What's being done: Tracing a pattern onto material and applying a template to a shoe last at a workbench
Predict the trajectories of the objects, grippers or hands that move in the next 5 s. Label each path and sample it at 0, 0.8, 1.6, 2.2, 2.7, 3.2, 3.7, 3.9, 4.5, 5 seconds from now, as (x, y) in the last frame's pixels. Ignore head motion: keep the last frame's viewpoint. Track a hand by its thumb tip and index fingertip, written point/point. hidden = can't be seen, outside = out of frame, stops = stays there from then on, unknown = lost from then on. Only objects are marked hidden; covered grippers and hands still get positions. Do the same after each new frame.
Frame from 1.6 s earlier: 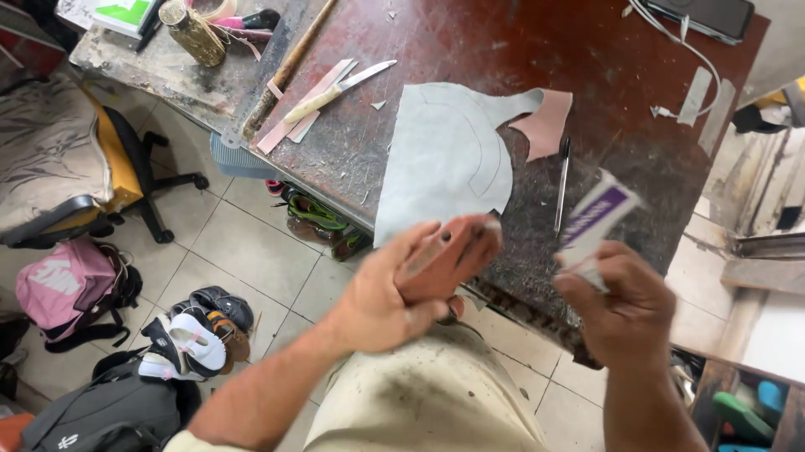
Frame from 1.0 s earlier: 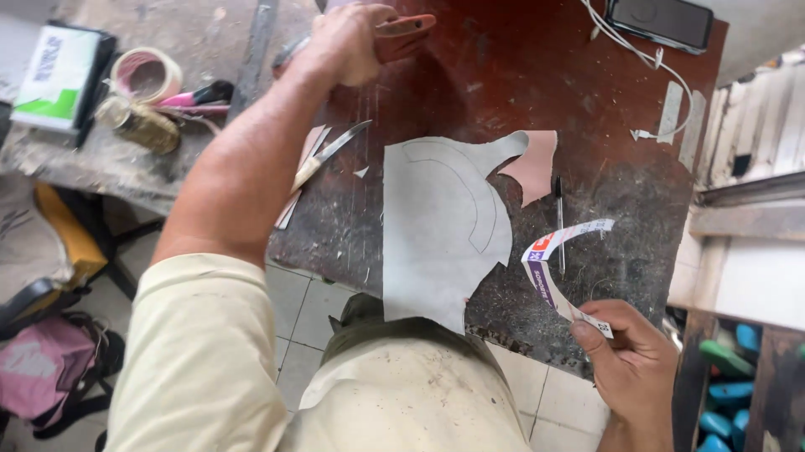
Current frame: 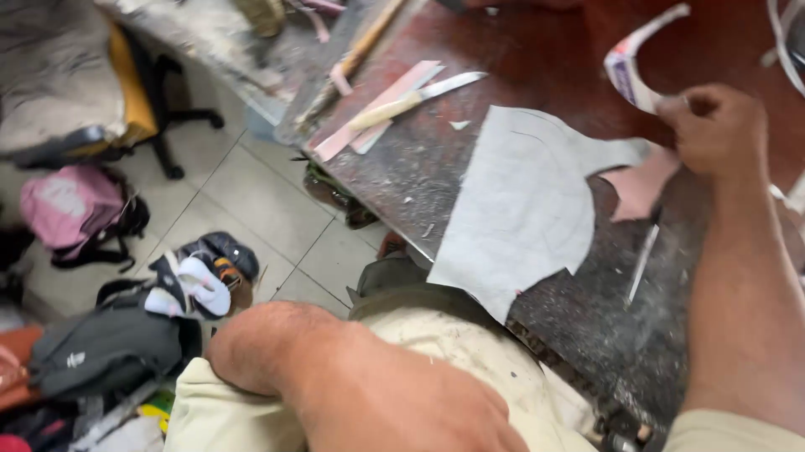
curved paper template: (619, 63) (651, 94) (651, 94) (630, 53) (620, 66) (598, 133) (509, 221) (507, 207) (553, 193) (552, 188)
gray and pink leather piece: (522, 207) (522, 207) (531, 199) (526, 224) (526, 224) (526, 224) (526, 224) (526, 224) (526, 224) (574, 184)
clear pen with black cap: (644, 257) (644, 257) (671, 229) hidden hidden (671, 250) stops
left hand: outside (490, 352)/(543, 330) (476, 308)/(490, 303) (468, 295)/(482, 273) (479, 296)/(486, 277) (472, 236)/(471, 185) (490, 231)/(506, 209) (494, 211)/(512, 200) (513, 187)/(537, 171) (503, 251)/(515, 230)
right hand: (662, 103)/(675, 101) (624, 271)/(651, 244) (659, 249)/(684, 226) (625, 107)/(622, 86) (612, 120)/(642, 81) (575, 165)/(571, 163) (542, 240)/(537, 239) (541, 254)/(559, 230) (558, 248)/(568, 237) (538, 271)/(563, 261)

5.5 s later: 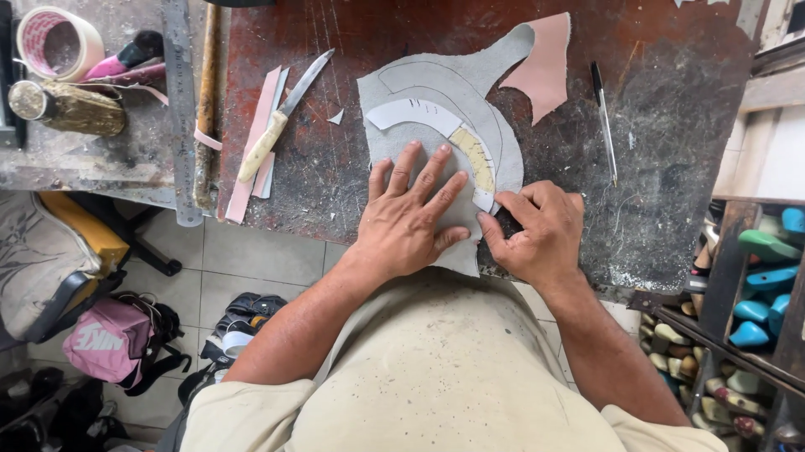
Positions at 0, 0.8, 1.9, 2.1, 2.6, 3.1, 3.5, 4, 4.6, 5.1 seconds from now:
reddish-brown shoe last: (241, 3) (241, 3) (241, 3) (241, 3) (241, 3) (241, 3) (241, 3) (241, 3) (241, 3) outside
curved paper template: (457, 128) (459, 128) (459, 128) (459, 128) (459, 128) (459, 128) (462, 134) (458, 121) (503, 22) (550, 71)
gray and pink leather piece: (434, 148) (445, 180) stops
left hand: (469, 234)/(463, 177) (475, 237)/(461, 174) (474, 236)/(460, 173) (476, 236)/(461, 174) (473, 237)/(460, 174) (440, 192)/(450, 161) (432, 137)/(445, 138) (442, 118)/(449, 96) (488, 96)/(476, 64) outside
right hand: (481, 213)/(498, 199) (596, 159)/(630, 124) (604, 152)/(621, 118) (603, 152)/(622, 115) (603, 157)/(620, 127) (603, 150)/(629, 115) (525, 170)/(535, 145) (491, 132)/(500, 114) (499, 59)/(511, 60) (545, 113)/(564, 84)

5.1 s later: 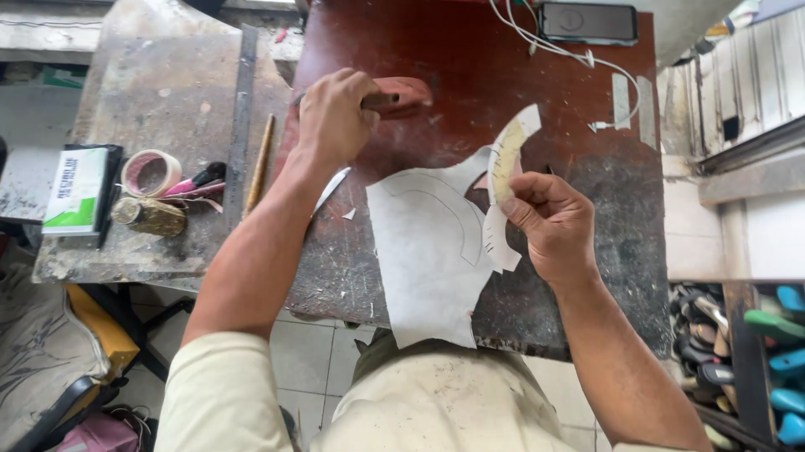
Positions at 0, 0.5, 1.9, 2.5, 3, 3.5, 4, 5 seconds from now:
reddish-brown shoe last: (384, 97) (458, 197) (419, 197) (406, 157) (444, 242) (466, 322) (453, 325) (453, 327)
curved paper template: (502, 176) (489, 221) (411, 189) (399, 119) (449, 172) (483, 267) (475, 263) (469, 270)
left hand: (364, 115)/(372, 91) (448, 210)/(450, 216) (415, 215)/(362, 155) (389, 166)/(359, 135) (456, 220)/(398, 150) (478, 309)/(471, 246) (458, 290)/(474, 244) (442, 330)/(467, 250)
right hand: (503, 204)/(513, 184) (489, 257)/(491, 243) (438, 190)/(434, 181) (418, 134)/(426, 98) (459, 194)/(466, 134) (495, 289)/(497, 248) (473, 283)/(484, 239) (475, 279)/(477, 243)

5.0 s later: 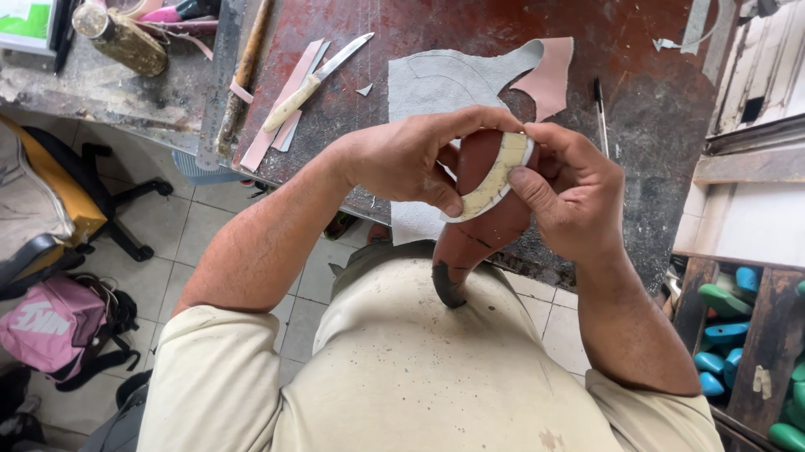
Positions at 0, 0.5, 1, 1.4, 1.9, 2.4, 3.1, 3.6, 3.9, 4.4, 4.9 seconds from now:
reddish-brown shoe last: (481, 213) (485, 218) (479, 222) (478, 221) (475, 219) (471, 218) (467, 208) (464, 200) (467, 187) outside outside
curved paper template: (508, 157) (503, 163) (494, 164) (493, 161) (491, 164) (486, 159) (480, 145) (477, 117) (483, 112) (549, 83) (525, 104)
left hand: (464, 217)/(517, 130) (471, 216)/(513, 134) (455, 217)/(499, 127) (455, 215)/(496, 127) (447, 214)/(491, 132) (445, 211)/(486, 128) (467, 147)/(483, 99) (459, 134)/(463, 78) (454, 125)/(447, 58) outside (340, 12)/(298, 16)
right hand: (512, 170)/(525, 129) (505, 171)/(515, 138) (499, 169)/(506, 133) (501, 177)/(521, 116) (495, 190)/(523, 189) (484, 185)/(517, 135) (482, 170)/(515, 118) (477, 147)/(501, 103) (483, 126)/(509, 102) (560, 92)/(575, 69) (536, 111)/(538, 87)

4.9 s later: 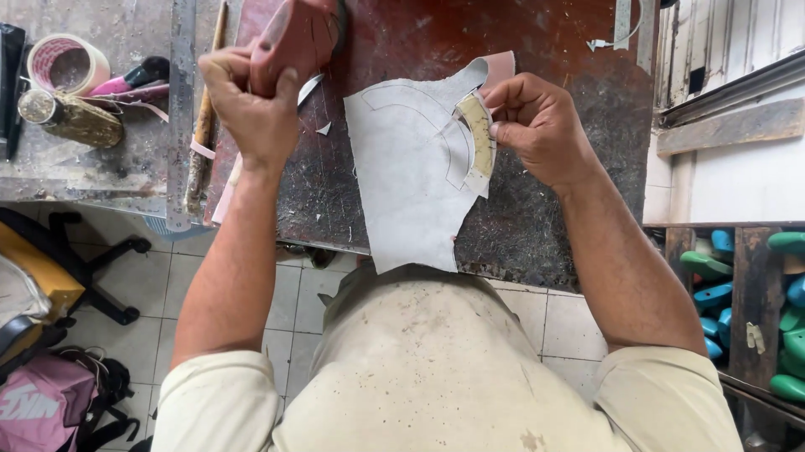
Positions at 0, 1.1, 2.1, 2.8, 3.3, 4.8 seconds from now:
reddish-brown shoe last: (299, 40) (291, 73) stops
curved paper template: (477, 126) (443, 123) (439, 115) (438, 116) (438, 116) (442, 109)
gray and pink leather piece: (413, 169) (413, 169) (438, 167) (421, 180) (411, 175) (411, 175)
left hand: (287, 69)/(248, 78) (437, 121)/(414, 103) (456, 167)/(447, 138) (456, 175)/(449, 139) (453, 165)/(448, 139) (395, 171)/(393, 152)
right hand: (489, 130)/(486, 109) (477, 157)/(478, 129) (466, 191)/(468, 173) (467, 193)/(471, 169) (470, 191)/(471, 169) (477, 189)/(467, 165)

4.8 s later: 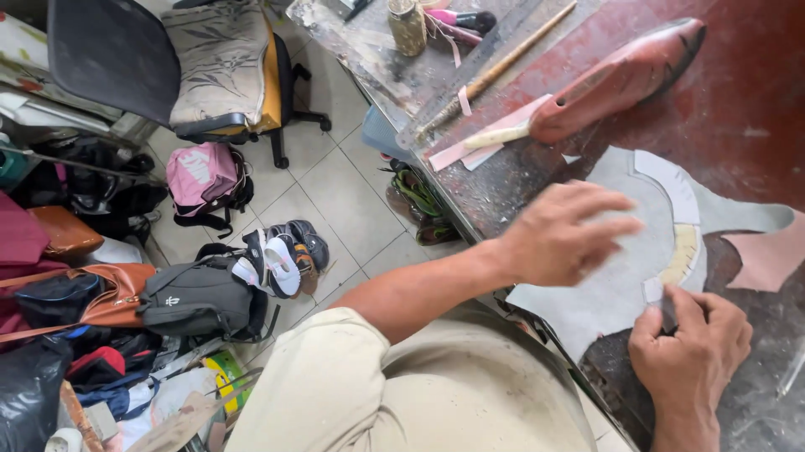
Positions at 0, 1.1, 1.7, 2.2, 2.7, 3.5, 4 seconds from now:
long flat black tool: (360, 2) (360, 2) (360, 2) (360, 2) (360, 2) (360, 2) (450, 311)
left hand: (619, 243)/(638, 228) (406, 102)/(406, 98) (404, 244)/(404, 243) (349, 232)/(346, 225) (274, 153)/(276, 151) (329, 10)/(327, 5) (398, 276)/(395, 273)
right hand: (658, 314)/(670, 286) (663, 319)/(686, 298) (652, 315)/(682, 297) (669, 311)/(704, 298) unknown

